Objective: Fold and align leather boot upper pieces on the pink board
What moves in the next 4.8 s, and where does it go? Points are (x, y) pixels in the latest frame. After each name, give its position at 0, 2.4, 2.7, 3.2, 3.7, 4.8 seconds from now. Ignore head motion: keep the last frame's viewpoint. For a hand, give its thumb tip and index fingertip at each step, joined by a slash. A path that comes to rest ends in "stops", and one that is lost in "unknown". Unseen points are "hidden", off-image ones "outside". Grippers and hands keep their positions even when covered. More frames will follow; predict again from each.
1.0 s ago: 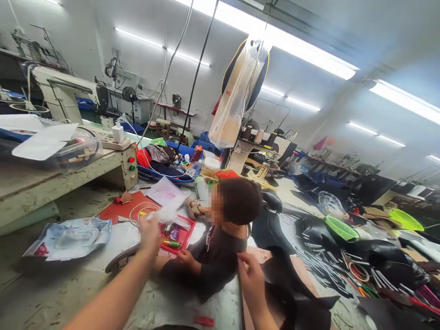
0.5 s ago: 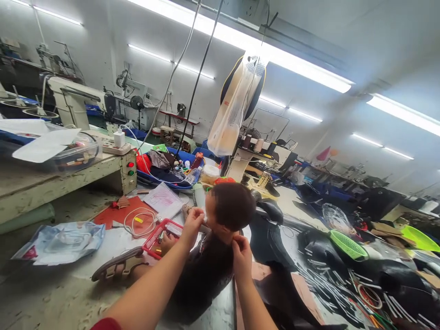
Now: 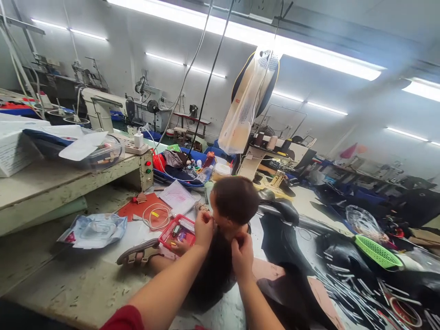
dark brown leather boot upper: (292, 298) (292, 298) (292, 298) (292, 298) (292, 298) (308, 326)
left hand: (209, 208)/(209, 208) outside unknown

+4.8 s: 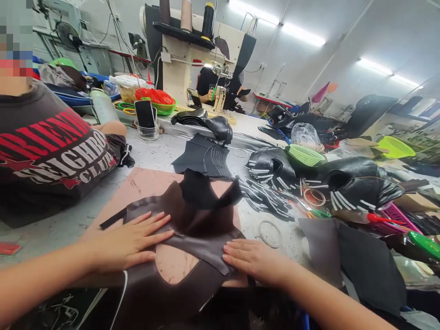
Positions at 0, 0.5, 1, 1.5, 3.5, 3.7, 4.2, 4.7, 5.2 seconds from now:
dark brown leather boot upper: (192, 237) (183, 236) (179, 244) (180, 247) (188, 240) (187, 239) (185, 244) (181, 253) (175, 246)
left hand: (154, 255)/(172, 232) (155, 263)/(177, 237) (159, 269)/(175, 253) (159, 282)/(177, 260) unknown
right hand: (237, 265)/(221, 261) (195, 232)/(195, 222) (180, 241)/(181, 234) unknown

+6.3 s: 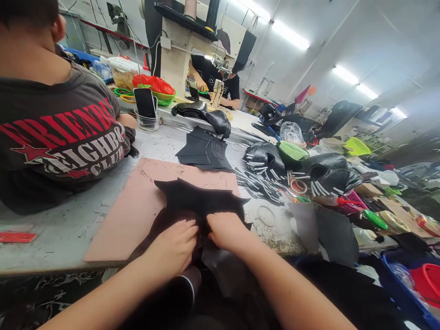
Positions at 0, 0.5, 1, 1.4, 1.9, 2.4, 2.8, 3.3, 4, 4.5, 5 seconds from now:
dark brown leather boot upper: (199, 229) (195, 227) (193, 238) (193, 227) (201, 218) (196, 210) (193, 213) (198, 222) (207, 224) (193, 224) (185, 213)
left hand: (194, 248)/(197, 241) (187, 246)/(193, 247) (186, 252)/(189, 260) (179, 243)/(189, 247) (194, 228)/(199, 224) (223, 216)/(237, 203) (234, 225)/(233, 229) unknown
right hand: (210, 233)/(209, 226) (210, 229)/(206, 227) (201, 254)/(198, 249) (231, 231)/(223, 219) (245, 235)/(242, 224) (248, 232)/(241, 232) (238, 236)/(233, 236) (232, 249)/(227, 235) (240, 213)/(212, 217) (228, 231)/(218, 219) (218, 196)/(212, 192)

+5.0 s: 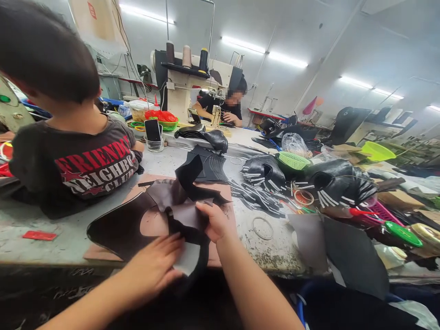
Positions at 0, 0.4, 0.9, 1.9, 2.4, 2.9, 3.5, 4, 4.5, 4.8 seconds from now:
dark brown leather boot upper: (168, 218) (174, 210) (177, 209) (178, 209) (177, 208) (177, 208) (173, 211) stops
left hand: (181, 260)/(183, 244) (174, 236)/(183, 223) (180, 234)/(176, 236) (181, 236)/(179, 241) (197, 295)/(209, 250) (203, 291)/(209, 253) (191, 285)/(207, 253) (206, 290)/(207, 252) (199, 238)/(206, 237) (198, 243)/(199, 221)
right hand: (194, 202)/(194, 200) (187, 217)/(188, 213) (201, 240)/(206, 238) (202, 243)/(212, 242) (210, 228)/(214, 227) (212, 226)/(214, 224) (209, 221)/(215, 217) (207, 220)/(214, 218) (213, 221)/(206, 218) (206, 232)/(200, 222)

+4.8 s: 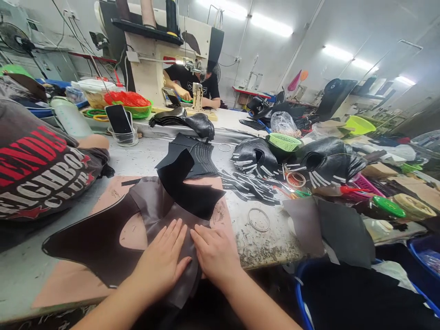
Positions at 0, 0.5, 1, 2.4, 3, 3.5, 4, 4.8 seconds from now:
dark brown leather boot upper: (153, 225) (150, 225) (151, 227) (159, 232) (159, 234) (161, 230) (165, 246) (177, 237)
left hand: (189, 256)/(188, 229) (187, 257)/(195, 239) (184, 257)/(195, 241) (159, 244)/(159, 219) (156, 245)/(162, 223) (154, 226)/(149, 216) (134, 253)/(139, 258) (154, 273)/(176, 251)
right hand: (196, 243)/(188, 231) (199, 227)/(200, 220) (201, 230)/(197, 232) (187, 280)/(177, 276) (168, 257)/(171, 256) (143, 282)/(150, 237) (170, 327)/(160, 265) (211, 262)/(199, 252)

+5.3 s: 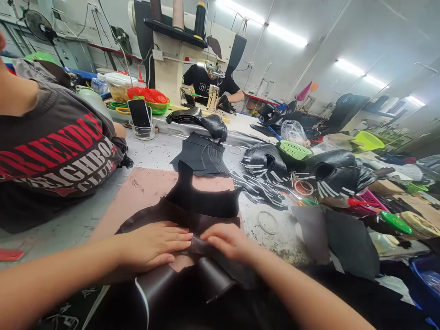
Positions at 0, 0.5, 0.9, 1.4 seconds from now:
dark brown leather boot upper: (194, 237) (189, 239) (190, 241) (188, 246)
left hand: (172, 259)/(193, 245) (181, 266)/(192, 244) (181, 264)/(190, 240) (181, 246)/(190, 232)
right hand: (209, 240)/(200, 243) (202, 250)/(190, 240) (204, 254)/(193, 234) (198, 238)/(191, 230)

